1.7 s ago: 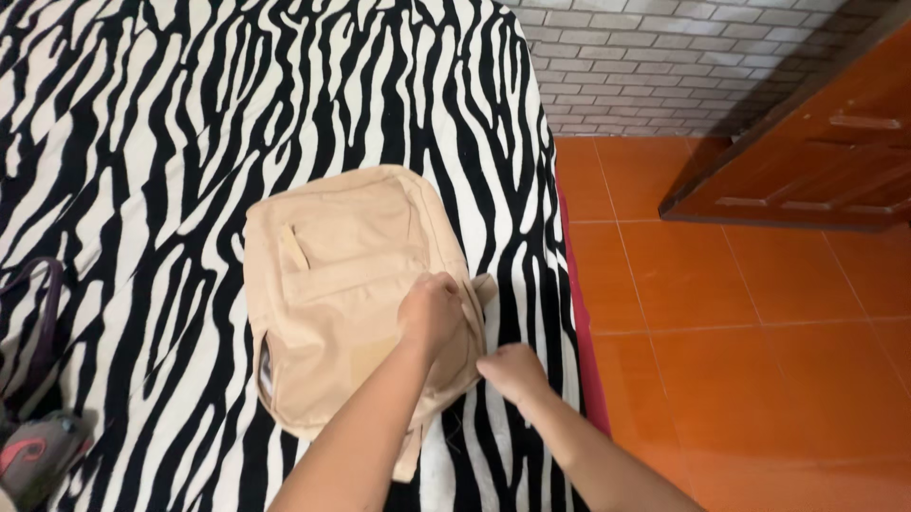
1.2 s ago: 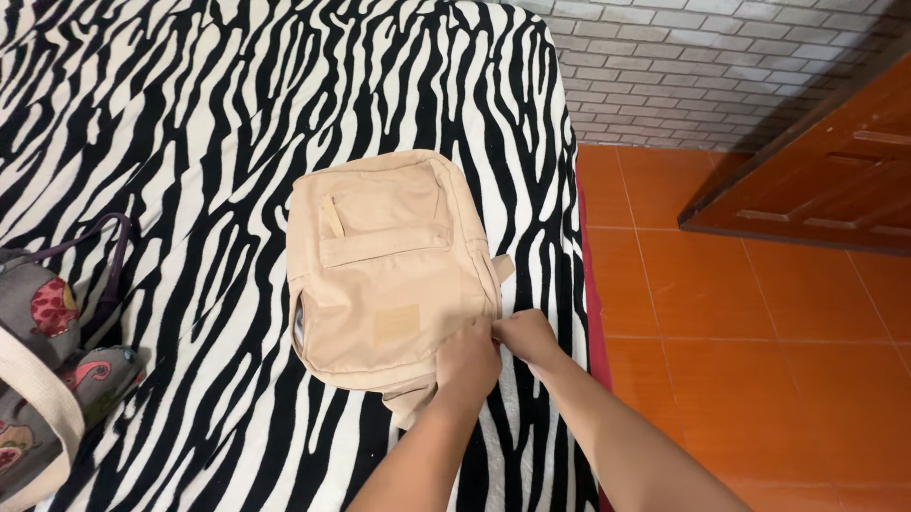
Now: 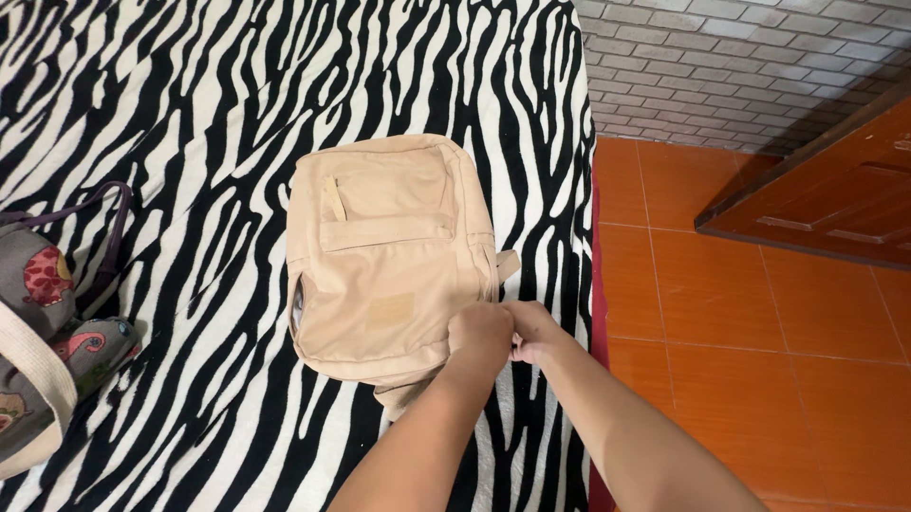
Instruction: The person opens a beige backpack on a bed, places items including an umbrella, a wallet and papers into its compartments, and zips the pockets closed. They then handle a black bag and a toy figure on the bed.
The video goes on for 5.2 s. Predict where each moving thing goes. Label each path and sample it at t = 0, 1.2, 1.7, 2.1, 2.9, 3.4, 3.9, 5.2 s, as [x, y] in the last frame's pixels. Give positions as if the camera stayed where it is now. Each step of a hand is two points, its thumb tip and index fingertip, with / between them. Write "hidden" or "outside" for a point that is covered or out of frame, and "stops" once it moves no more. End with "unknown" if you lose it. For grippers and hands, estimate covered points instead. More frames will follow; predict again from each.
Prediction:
beige backpack: [391, 256] [410, 255] [422, 251] [426, 253] [440, 277] [444, 286] [404, 249] [251, 175]
left hand: [497, 340]/[493, 332] [348, 371]/[345, 370] [375, 361]/[380, 367] [377, 354]/[384, 368] [348, 319]/[338, 330] [349, 331]/[343, 338] [381, 320]/[371, 324] [149, 143]/[132, 95]
right hand: [495, 309]/[498, 314] [482, 302]/[478, 276] [385, 363]/[375, 337] [393, 360]/[395, 356] [417, 406]/[418, 374] [409, 406]/[417, 377] [376, 221]/[366, 226] outside

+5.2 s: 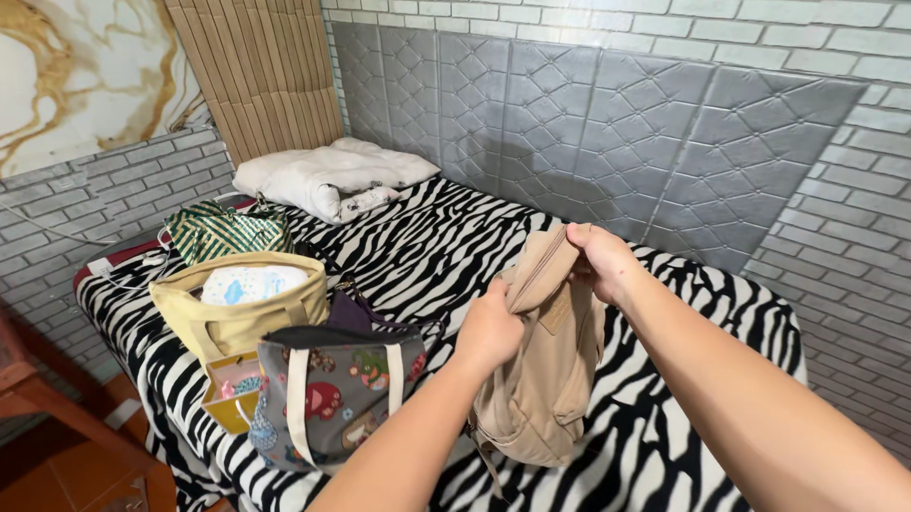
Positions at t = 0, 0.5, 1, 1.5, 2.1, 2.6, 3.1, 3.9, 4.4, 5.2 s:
beige backpack: [545, 348] [473, 298] [408, 335] [411, 315] stops
left hand: [510, 315]/[509, 288] [463, 295]/[458, 277] [386, 349]/[357, 326] [355, 334]/[330, 310] [354, 378]/[287, 306] [359, 510]/[265, 414] outside unknown
right hand: [569, 225]/[562, 234] [488, 220]/[490, 229] [379, 295]/[382, 297] [458, 298]/[458, 274] [498, 308]/[511, 248] [525, 397]/[538, 317] outside/[716, 489] outside unknown

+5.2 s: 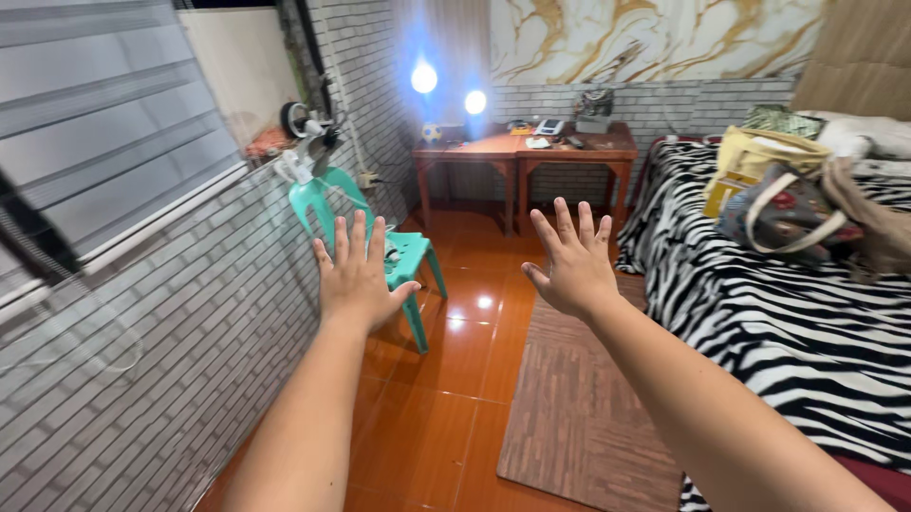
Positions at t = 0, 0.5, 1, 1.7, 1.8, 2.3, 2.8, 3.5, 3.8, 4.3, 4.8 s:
beige backpack: [875, 228] [875, 228] [875, 228] [875, 228] [875, 228] [875, 228] [875, 228] [875, 228] [875, 228] [852, 236] outside
left hand: [415, 288]/[375, 216] [606, 283]/[591, 208] [743, 308]/[734, 221] [758, 240]/[746, 170] [766, 222]/[752, 153] [753, 202]/[745, 145] [764, 171]/[766, 123] [827, 187]/[817, 156] [818, 211]/[790, 201] [850, 223]/[843, 221] outside
right hand: [526, 267]/[536, 212] [727, 288]/[765, 230] [859, 319]/outside [859, 266]/outside [872, 250]/outside [846, 222]/[892, 179] [844, 190]/[888, 154] [891, 189]/outside outside outside outside

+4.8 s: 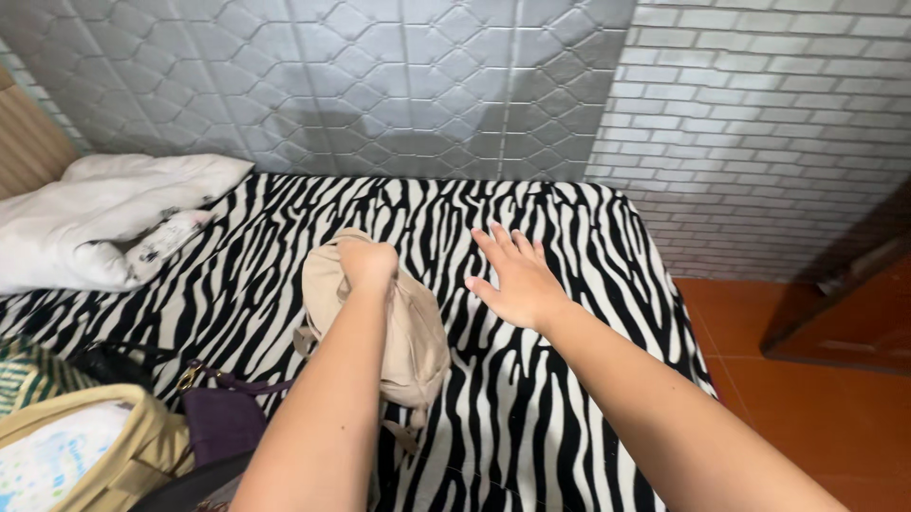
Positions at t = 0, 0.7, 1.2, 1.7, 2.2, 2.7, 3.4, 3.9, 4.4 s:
beige backpack: [387, 321] [530, 375] [520, 448] [546, 470] [571, 461] [575, 465] [571, 455] [552, 474] [557, 472]
left hand: [376, 251]/[366, 246] [526, 330]/[484, 346] [471, 500]/[457, 485] outside [466, 488]/[453, 487] [458, 480]/[459, 478] [470, 456]/[453, 477] [454, 479]/[443, 487] outside
right hand: [470, 283]/[477, 232] [589, 323]/[602, 276] [547, 402]/[547, 352] [526, 491]/[517, 447] [492, 494]/[486, 478] [480, 490]/[470, 457] [481, 500]/[473, 447] [466, 480]/[451, 467] [463, 463]/[459, 461]

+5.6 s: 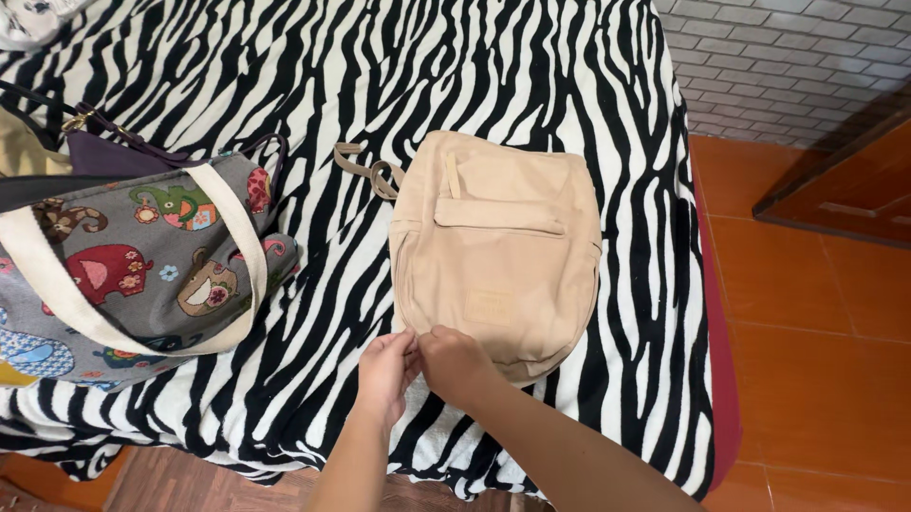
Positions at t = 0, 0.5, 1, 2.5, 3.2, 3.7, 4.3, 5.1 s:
beige backpack: [495, 256] [487, 251] [487, 237] [599, 168] [569, 150] [522, 208] [504, 155] [502, 192]
smartphone in green case: hidden hidden hidden hidden [504, 222] hidden hidden [515, 267]
left hand: [407, 331]/[409, 337] [424, 324]/[408, 322] [436, 331]/[446, 307] [495, 313]/[501, 305] [491, 338]/[481, 316] [489, 276]/[477, 271] [475, 212]/[484, 189] [499, 257]/[482, 253]
right hand: [430, 356]/[427, 353] [439, 347]/[441, 346] [503, 378]/[499, 364] [567, 279]/[556, 271] [578, 119]/[577, 134] [564, 204]/[575, 183] [525, 202]/[519, 192] [524, 232]/[523, 208]

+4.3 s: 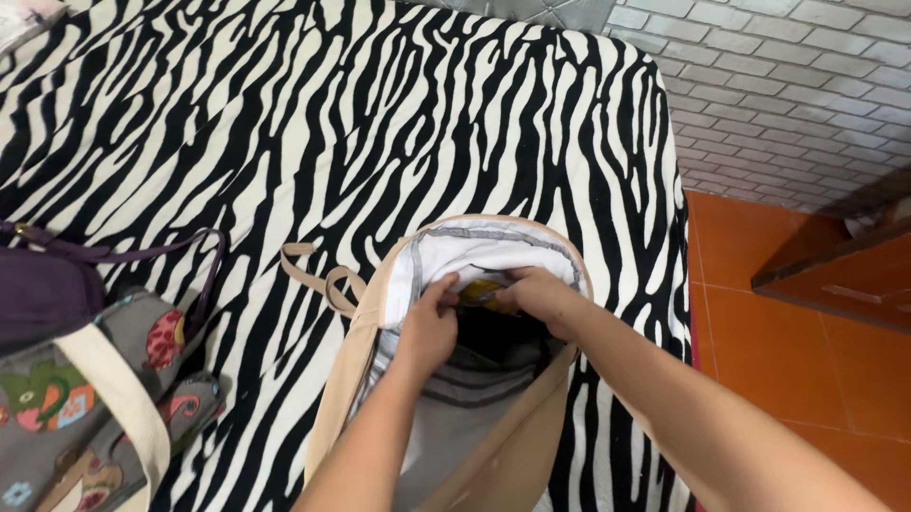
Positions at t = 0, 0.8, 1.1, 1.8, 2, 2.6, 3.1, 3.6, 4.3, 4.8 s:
beige backpack: [448, 373] [459, 356] [481, 400] [481, 400] [481, 400] hidden hidden hidden hidden hidden
smartphone in green case: hidden [490, 354] [475, 352] [307, 419] outside outside hidden hidden outside outside
left hand: [445, 308]/[457, 280] [474, 340]/[457, 330] [460, 355]/[457, 353] [276, 437]/[267, 393] outside outside unknown
right hand: [502, 297]/[498, 278] [500, 325]/[502, 291] [489, 352]/[493, 325] [329, 386]/[301, 350] [110, 502]/[69, 462] outside unknown

